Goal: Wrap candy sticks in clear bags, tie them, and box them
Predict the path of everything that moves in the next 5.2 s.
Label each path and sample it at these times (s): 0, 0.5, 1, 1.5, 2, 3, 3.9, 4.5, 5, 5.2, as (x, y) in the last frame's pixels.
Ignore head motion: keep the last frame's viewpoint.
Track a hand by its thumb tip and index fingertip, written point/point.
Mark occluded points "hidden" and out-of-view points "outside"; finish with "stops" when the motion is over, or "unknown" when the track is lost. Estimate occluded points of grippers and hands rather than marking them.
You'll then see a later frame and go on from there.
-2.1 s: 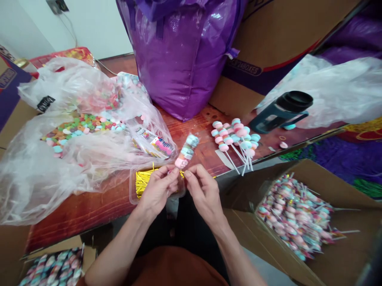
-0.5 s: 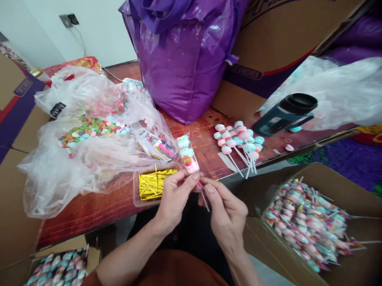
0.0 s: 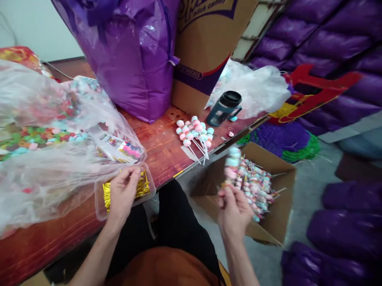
clear printed candy bag: hidden hidden (127, 150) (123, 147) (149, 165) (146, 159) (134, 153) (138, 156) (137, 158) (135, 158)
pink and blue marshmallow candy stick: hidden hidden hidden hidden hidden hidden (169, 163) (163, 166) (162, 167) (160, 167)
left hand: (141, 170)/(143, 171) (115, 142)/(118, 143) (122, 146)/(120, 145) (117, 142)/(117, 144) (150, 164)/(145, 163) (134, 149)/(133, 152) (122, 145)/(125, 151) (128, 149)/(130, 151) (130, 150)/(131, 151) (126, 149)/(129, 151)

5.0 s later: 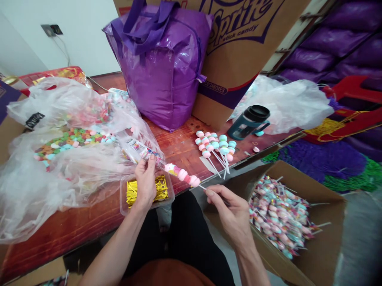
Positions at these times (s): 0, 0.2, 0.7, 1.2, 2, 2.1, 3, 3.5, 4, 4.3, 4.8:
clear printed candy bag: (160, 163) (158, 162) (158, 164) (160, 164) (159, 164) (158, 165) (162, 161) (165, 163) (165, 160) (164, 157) (165, 156)
left hand: (155, 154)/(155, 156) (153, 154)/(152, 156) (155, 154)/(154, 155) (157, 154)/(157, 157) (154, 155)/(155, 157) (154, 155)/(155, 157) (168, 160)/(165, 161) (171, 161)/(169, 162) stops
right hand: (208, 190)/(206, 197) (206, 192)/(203, 195) (203, 192)/(201, 196) (205, 192)/(202, 201) (203, 192)/(199, 203) (203, 191)/(200, 203) (199, 195)/(196, 200) (201, 195)/(197, 197) (197, 196)/(193, 202) (200, 193)/(195, 203) (191, 196)/(189, 206)

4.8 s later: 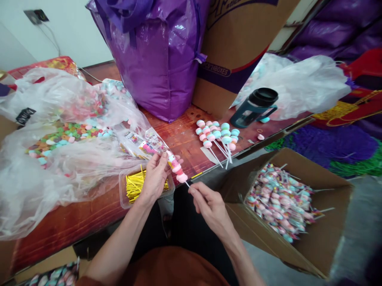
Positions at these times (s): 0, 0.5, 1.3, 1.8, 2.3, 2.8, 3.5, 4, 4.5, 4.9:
clear printed candy bag: (162, 149) (163, 148) (170, 152) (161, 152) (163, 154) (162, 152) (99, 152) (126, 151) (164, 154) (168, 157)
pink and blue marshmallow candy stick: (176, 167) (178, 165) (176, 162) (170, 165) (167, 159) (162, 152) (99, 152) (126, 151) (164, 154) (168, 157)
gold twist tie: hidden hidden hidden hidden hidden hidden (139, 171) (143, 171) (156, 172) (157, 168)
left hand: (170, 152)/(170, 153) (173, 153)/(173, 156) (183, 166)/(187, 170) (167, 151)/(168, 155) (171, 156)/(172, 159) (179, 167)/(182, 168) (115, 166)/(119, 166) (127, 167)/(128, 169) (156, 172)/(154, 174) (163, 172)/(156, 177)
right hand: (191, 188)/(190, 197) (195, 189)/(191, 191) (189, 185)/(184, 189) (186, 190)/(182, 195) (182, 185)/(178, 190) (179, 179)/(178, 192) (144, 175)/(140, 180) (152, 172)/(147, 174) (154, 172)/(161, 176) (166, 174)/(167, 179)

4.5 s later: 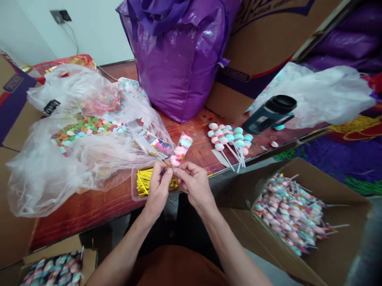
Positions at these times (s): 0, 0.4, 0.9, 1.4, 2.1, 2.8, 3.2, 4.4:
clear printed candy bag: (181, 151) (186, 154) (196, 160) (203, 153) (234, 184) hidden hidden hidden
pink and blue marshmallow candy stick: (181, 151) (186, 154) (196, 160) (203, 153) (234, 184) hidden hidden hidden
gold twist tie: (172, 168) (175, 164) (188, 176) (202, 180) (244, 197) hidden hidden hidden
clear printed candy bag: hidden hidden hidden hidden hidden (159, 144) (155, 141) (196, 166)
left hand: (172, 168)/(169, 170) (183, 168)/(172, 173) (190, 176)/(186, 174) (204, 172)/(191, 172) (235, 185)/(230, 198) (159, 142)/(161, 142) (150, 138)/(150, 139) (193, 158)/(185, 158)
right hand: (171, 168)/(176, 173) (183, 170)/(183, 176) (191, 176)/(191, 179) (205, 178)/(193, 175) (249, 195)/(239, 198) (258, 196)/(257, 197) (218, 185)/(217, 183) (212, 164)/(210, 181)

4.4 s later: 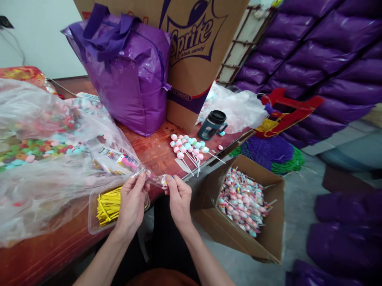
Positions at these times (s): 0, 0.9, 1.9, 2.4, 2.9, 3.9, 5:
clear printed candy bag: (154, 180) (138, 165) (145, 170) (149, 173) (118, 176) (117, 167) (149, 170)
blue and green marshmallow candy stick: (199, 146) (203, 148) (155, 178) (150, 173) (120, 175) (120, 166) (150, 170)
gold twist tie: hidden hidden hidden hidden hidden (122, 193) (141, 191)
left hand: (148, 173)/(145, 174) (129, 157)/(129, 162) unknown
right hand: (167, 176)/(168, 192) (211, 162)/(208, 163) (172, 192)/(168, 195) (159, 183)/(166, 179) (127, 197)/(130, 203) (127, 193)/(127, 196) (147, 189)/(148, 197)

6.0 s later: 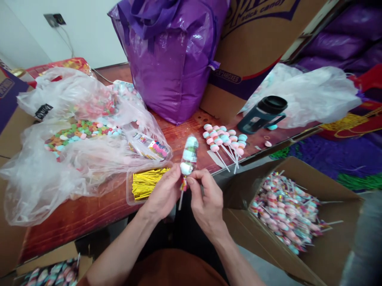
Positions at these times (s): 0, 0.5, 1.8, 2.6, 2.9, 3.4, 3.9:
gold twist tie: (184, 183) (203, 179) hidden hidden hidden hidden hidden
clear printed candy bag: hidden hidden (152, 145) (186, 167) (191, 166) (182, 156) (172, 151)
left hand: (181, 164)/(187, 172) (203, 175)/(204, 181) (148, 140)/(146, 143) (193, 165)/(187, 165) (185, 159)/(181, 162) (173, 147)/(169, 153) (164, 145)/(161, 152)
right hand: (193, 176)/(189, 182) (208, 178)/(201, 181) (226, 190)/(221, 189) (201, 172)/(200, 180) (212, 166)/(208, 183) (223, 146)/(223, 149) (232, 169)/(227, 169)

